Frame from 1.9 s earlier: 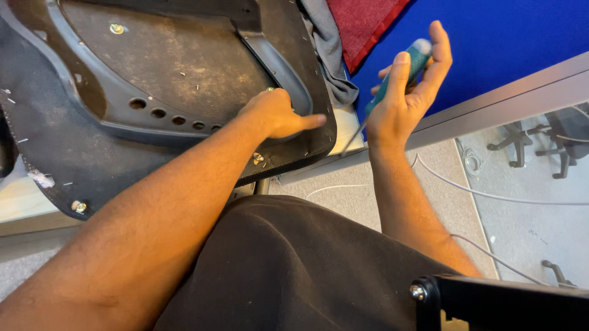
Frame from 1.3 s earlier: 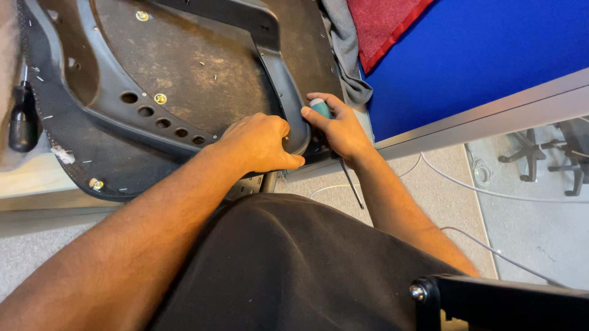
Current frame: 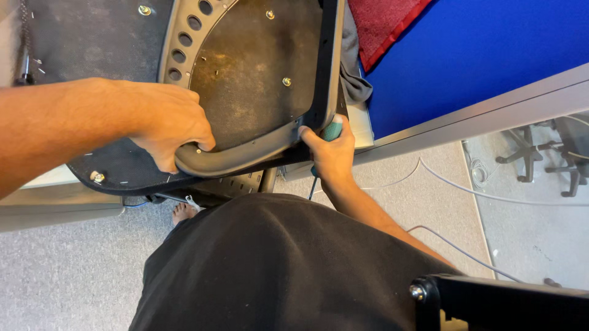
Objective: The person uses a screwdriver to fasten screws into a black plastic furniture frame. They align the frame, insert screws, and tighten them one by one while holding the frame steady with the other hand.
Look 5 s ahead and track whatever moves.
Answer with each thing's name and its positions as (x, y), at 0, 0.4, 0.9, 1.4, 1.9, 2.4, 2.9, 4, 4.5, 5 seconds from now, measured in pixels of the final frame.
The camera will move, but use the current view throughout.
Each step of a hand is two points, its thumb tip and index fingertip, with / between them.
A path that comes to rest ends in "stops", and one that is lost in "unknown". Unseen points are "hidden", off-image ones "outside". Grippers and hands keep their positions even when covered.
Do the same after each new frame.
teal-handled screwdriver: (323, 147) (317, 145) (311, 138) (307, 133) (330, 122) (346, 107) (343, 106) (341, 107) stops
black plastic armrest frame: (181, 48) (197, 43) (169, 30) (169, 24) (172, 22) (162, 35) stops
left hand: (172, 168)/(191, 153) (150, 161)/(188, 144) (112, 121)/(153, 115) (129, 127)/(173, 102) (203, 67)/(211, 55) (240, 94)/(239, 92) (257, 125)/(259, 120) (256, 123)/(253, 116) (257, 126)/(255, 122) (262, 126)/(257, 119)
right hand: (302, 128)/(318, 120) (291, 135)/(304, 128) (290, 127)/(296, 118) (283, 122)/(291, 112) (307, 104)/(315, 96) (360, 80)/(360, 57) (355, 77)/(360, 51) (351, 80)/(356, 56) (348, 81)/(353, 56) (345, 83)/(350, 57)

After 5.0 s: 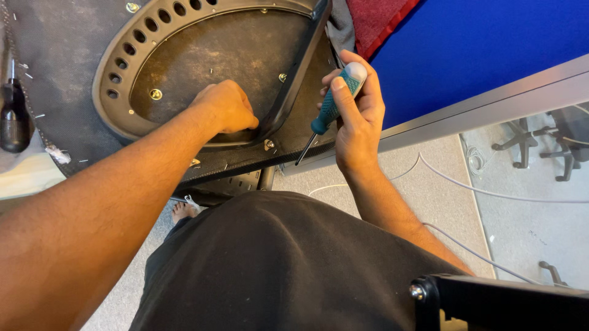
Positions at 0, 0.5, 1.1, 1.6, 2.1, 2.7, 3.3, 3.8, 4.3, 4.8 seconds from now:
teal-handled screwdriver: (330, 109) (329, 108) (344, 99) (342, 88) (295, 65) (290, 72) (287, 72) (293, 76) (291, 82) (287, 80)
left hand: (253, 126)/(247, 118) (248, 125)/(232, 113) (250, 124)/(239, 123) (248, 125)/(250, 124) stops
right hand: (338, 82)/(343, 55) (336, 82)/(340, 54) (357, 70)/(366, 40) (364, 61)/(377, 32) (310, 44)/(323, 20) (297, 55)/(316, 24) (308, 62)/(323, 12) (313, 71)/(335, 25) (296, 71)/(317, 30) (297, 74)/(319, 36)

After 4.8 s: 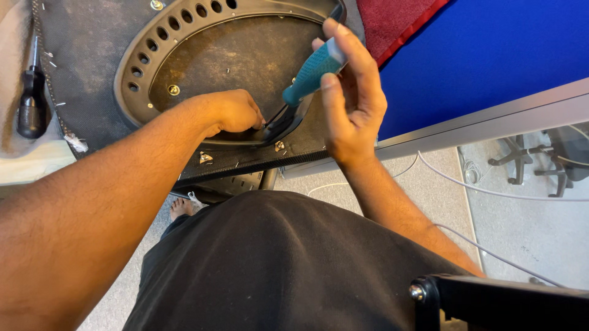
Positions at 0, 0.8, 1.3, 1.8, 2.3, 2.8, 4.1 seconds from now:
teal-handled screwdriver: (305, 82) (304, 95) stops
right hand: (314, 77)/(339, 41) (307, 79)/(331, 50) (320, 75)/(328, 38) (311, 81)/(323, 46) (309, 78)/(332, 43) (308, 85)/(325, 51) (319, 89)/(339, 45)

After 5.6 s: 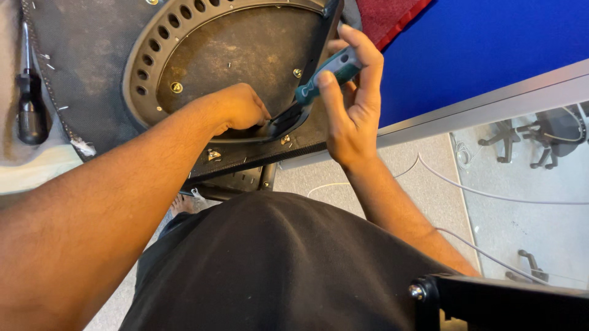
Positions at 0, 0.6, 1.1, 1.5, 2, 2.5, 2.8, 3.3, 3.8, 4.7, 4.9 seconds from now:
left hand: (260, 125)/(268, 121) (261, 125)/(274, 122) (268, 117)/(280, 111) (268, 116)/(277, 111) (265, 115)/(272, 108) (265, 113)/(272, 107) (266, 113)/(273, 109) stops
right hand: (312, 76)/(341, 35) (332, 84)/(349, 44) (340, 77)/(358, 40) (339, 78)/(357, 36) (341, 84)/(361, 47) (340, 76)/(358, 44) (343, 82)/(366, 41) (335, 78)/(355, 43) (322, 75)/(349, 42) (341, 87)/(353, 46) (332, 76)/(353, 48)

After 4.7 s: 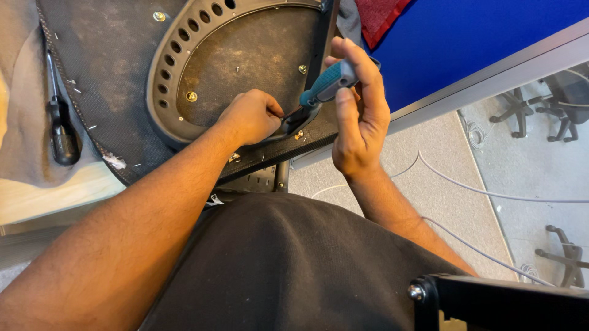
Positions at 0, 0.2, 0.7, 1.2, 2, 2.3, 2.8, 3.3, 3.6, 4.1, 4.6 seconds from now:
teal-handled screwdriver: (317, 92) (318, 95) (318, 97) (319, 96) (320, 96) (318, 92) (320, 92) (320, 92) (325, 91) (361, 107) (334, 113)
left hand: (275, 122)/(281, 115) (275, 122)/(281, 115) (277, 122)/(281, 115) (276, 123)/(281, 116) (275, 123)/(280, 116) (275, 123)/(279, 115) (275, 123)/(280, 116) (276, 123)/(280, 116) (276, 124)/(281, 115) (270, 118)/(275, 106) (229, 79)/(231, 69)
right hand: (342, 94)/(350, 52) (332, 82)/(351, 52) (326, 86)/(351, 54) (323, 85)/(350, 55) (329, 82)/(352, 54) (332, 92)/(353, 52) (330, 93)/(352, 56) (327, 92)/(349, 59) (341, 85)/(379, 52) (376, 71)/(398, 43) (312, 101)/(331, 74)

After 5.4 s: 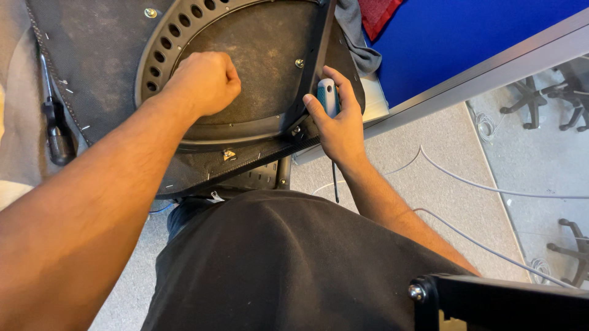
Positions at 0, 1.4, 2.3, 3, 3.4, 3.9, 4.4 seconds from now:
teal-handled screwdriver: (329, 110) (328, 111) (317, 71) (260, 83) (259, 81) (258, 79) (266, 91)
left hand: (230, 81)/(229, 82) (228, 127)/(227, 125) (221, 126)/(228, 125) (222, 125)/(228, 129) (221, 123)/(230, 126) stops
right hand: (306, 98)/(324, 70) (305, 98)/(323, 70) (340, 67)/(372, 20) (269, 84)/(296, 37) (263, 81)/(287, 24) (272, 70)/(284, 21) (278, 74)/(285, 38)

